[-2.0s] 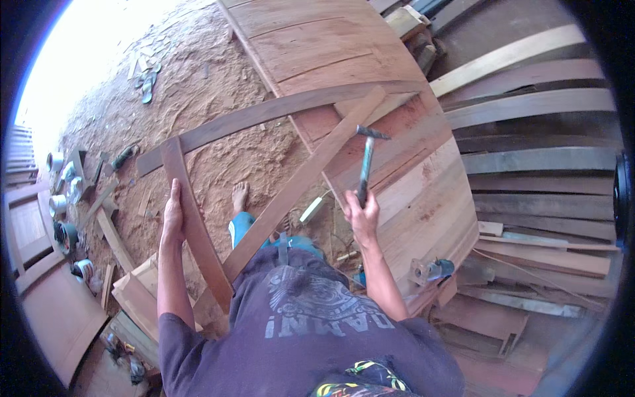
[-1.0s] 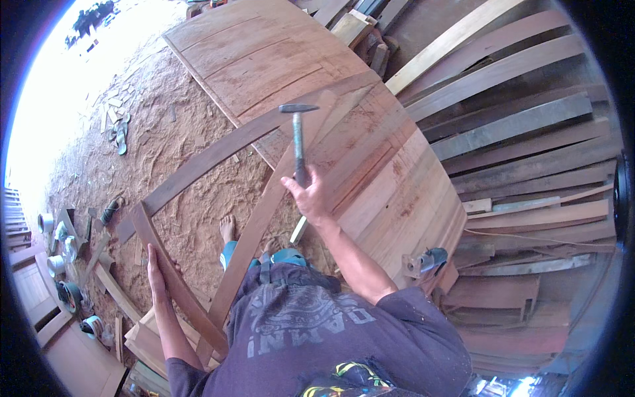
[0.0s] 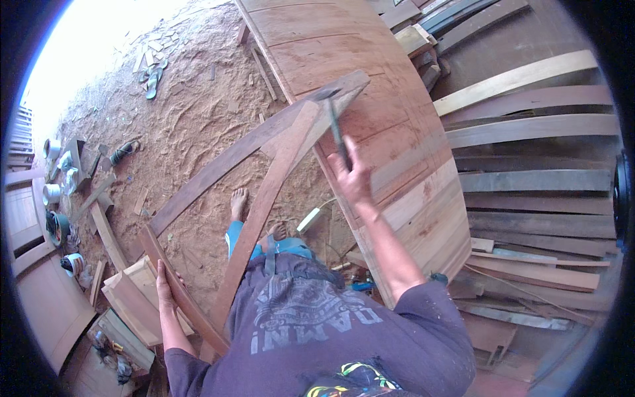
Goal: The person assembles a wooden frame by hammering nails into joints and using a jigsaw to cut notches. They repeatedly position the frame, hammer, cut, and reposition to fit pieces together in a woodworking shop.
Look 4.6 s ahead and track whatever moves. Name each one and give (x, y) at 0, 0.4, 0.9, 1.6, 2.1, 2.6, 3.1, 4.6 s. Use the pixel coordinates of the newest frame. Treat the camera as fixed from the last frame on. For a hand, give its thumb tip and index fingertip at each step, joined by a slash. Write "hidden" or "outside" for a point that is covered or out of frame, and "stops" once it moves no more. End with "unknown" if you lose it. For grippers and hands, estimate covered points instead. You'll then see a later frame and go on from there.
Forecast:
triangular wooden template frame: (266, 197) (263, 205) (269, 208) (270, 206) (264, 222) (262, 224) (255, 198) (344, 211)
hammer with green and black handle: (336, 129) (366, 103) (309, 133) (303, 124) (304, 192) (292, 227) (299, 212) (337, 277)
left hand: (157, 260)/(173, 271) (155, 259)/(170, 267) (160, 253)/(175, 263) (162, 252)/(176, 264) (165, 240)/(178, 250) (166, 241)/(178, 251) (143, 250)/(157, 246) (260, 252)/(287, 228)
right hand: (334, 154)/(346, 135) (369, 125)/(373, 106) (322, 158)/(320, 136) (319, 155)/(314, 132) (328, 213)/(319, 195) (320, 243)/(307, 229) (314, 241)/(318, 226) (307, 291)/(321, 285)

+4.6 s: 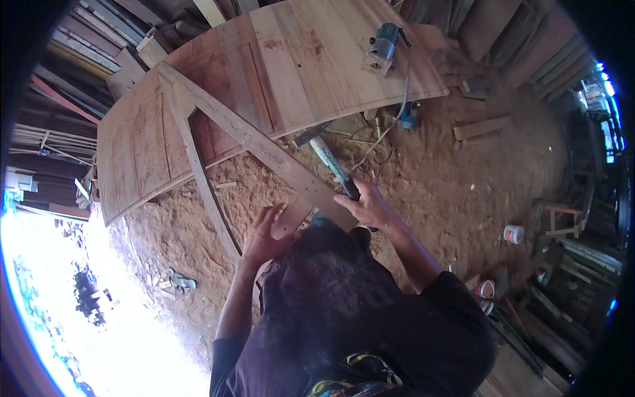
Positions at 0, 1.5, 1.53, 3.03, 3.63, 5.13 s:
triangular wooden template frame: (260, 146) (298, 90) (297, 89) (293, 84) (275, 73) (287, 57)
hammer with green and black handle: (330, 161) (341, 145) (342, 146) (291, 141) (314, 125) (329, 121)
left hand: (291, 231)/(273, 201) (219, 129)/(206, 123) (221, 131)/(207, 124) (223, 120)/(208, 114) (221, 124)/(208, 116) (242, 79)/(228, 72)
right hand: (335, 199)/(337, 179) (322, 163)/(334, 163) (323, 164)/(334, 164) (302, 168)/(304, 151) (314, 147)/(328, 140) (324, 135)/(337, 134)

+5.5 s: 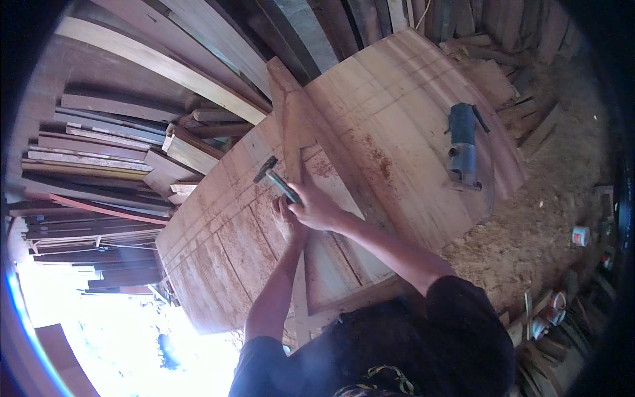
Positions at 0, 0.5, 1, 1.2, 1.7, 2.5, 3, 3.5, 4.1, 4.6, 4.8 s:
triangular wooden template frame: (343, 164) (341, 162) (347, 170) (350, 173) (343, 172) (352, 178) (356, 200) (364, 206) (379, 227) (371, 231) (374, 235)
hammer with green and black handle: (282, 186) (281, 172) (328, 142) (353, 137) (334, 126) (342, 133) (446, 277) (431, 276) (419, 261) (418, 258) (429, 256)
left hand: (301, 204)/(284, 195) (304, 207)/(286, 196) (308, 200)/(289, 192) (310, 199)/(291, 192) (312, 198)/(293, 191) (310, 195)/(292, 189) (302, 204)/(276, 192) (362, 294)/(363, 262) (369, 288)/(374, 259) stops
right hand: (294, 205)/(292, 186) (283, 188)/(286, 167) (343, 172)/(344, 147) (367, 162)/(364, 138) (353, 146)/(342, 124) (362, 157)/(359, 136) (441, 298)/(443, 301) (433, 297)/(437, 295) (432, 288)/(437, 271) (430, 283)/(436, 269) (429, 288)/(436, 277)

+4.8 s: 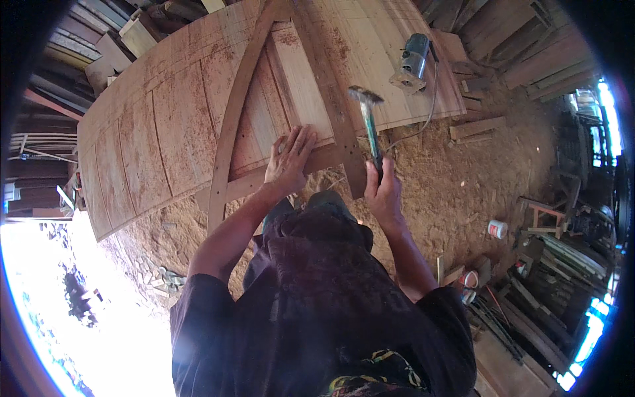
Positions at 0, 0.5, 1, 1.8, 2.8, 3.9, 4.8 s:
triangular wooden template frame: (326, 84) (326, 79) (312, 70) (312, 58) (324, 70) (345, 70) (345, 70)
hammer with green and black handle: (371, 129) (368, 134) (307, 112) (271, 90) (191, 112) stops
blue electric trim router: (414, 61) (414, 61) (414, 61) (414, 61) (418, 59) (416, 141) (401, 175)
left hand: (299, 169)/(313, 134) (304, 169)/(316, 133) (309, 166)/(317, 132) (317, 173)/(321, 142) (305, 174)/(317, 134) (432, 140)/(412, 108) (406, 192)/(398, 150)
right hand: (367, 166)/(374, 158) (363, 166)/(372, 160) (316, 138)/(320, 116) (280, 116)/(278, 91) (407, 69)/(428, 66) (384, 186)/(380, 155) (369, 204)/(376, 174)

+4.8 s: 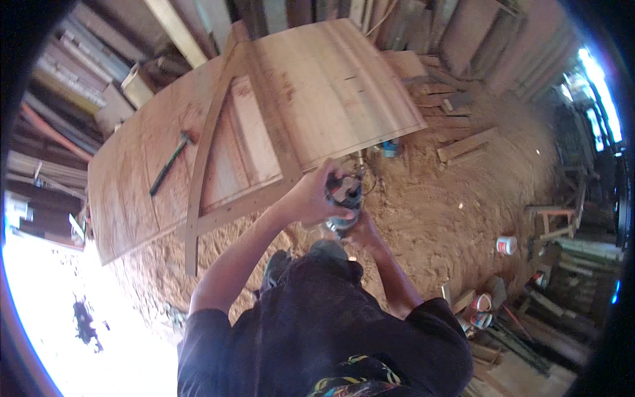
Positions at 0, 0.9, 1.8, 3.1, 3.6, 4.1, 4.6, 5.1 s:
triangular wooden template frame: (268, 109) (268, 109) (270, 131) (269, 129) (265, 124) stops
blue electric trim router: (343, 200) (365, 188) (328, 156) (330, 147) (316, 125) (314, 116) (315, 107) (306, 95)
left hand: (348, 216)/(335, 176) (257, 131)/(243, 124) (265, 89)/(252, 83) (267, 91)/(252, 83) (268, 91)/(253, 83) stops
right hand: (329, 235)/(335, 205) (342, 225)/(352, 204) (303, 180)/(320, 150) (306, 172)/(320, 146) (298, 149)/(312, 127) (294, 145)/(310, 119) (295, 141)/(311, 111) (291, 125)/(303, 100)

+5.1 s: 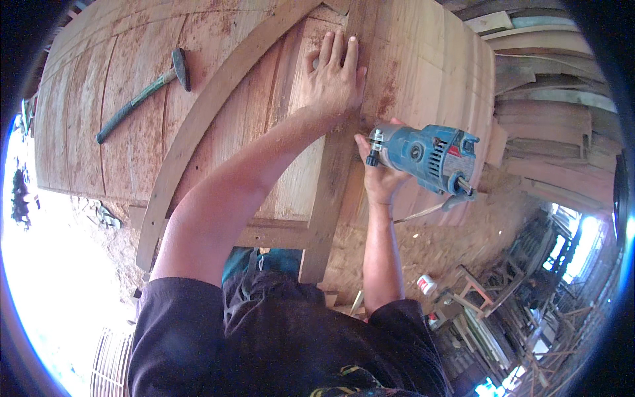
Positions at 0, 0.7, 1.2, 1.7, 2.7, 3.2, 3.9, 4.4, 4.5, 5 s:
blue electric trim router: (423, 156) (432, 127) (441, 101) (443, 83) (453, 54) (449, 42) (451, 39) (450, 34) (449, 33) (450, 43)
left hand: (363, 68)/(352, 37) (364, 72)/(354, 40) (365, 73)/(356, 42) (363, 75)/(354, 41) (369, 80)/(359, 45) unknown
right hand: (357, 139)/(397, 122) (369, 113)/(404, 101) (373, 91)/(407, 81) (376, 74)/(413, 65) (385, 47)/(419, 39) (388, 38)/(410, 34) (384, 36)/(422, 27) stops

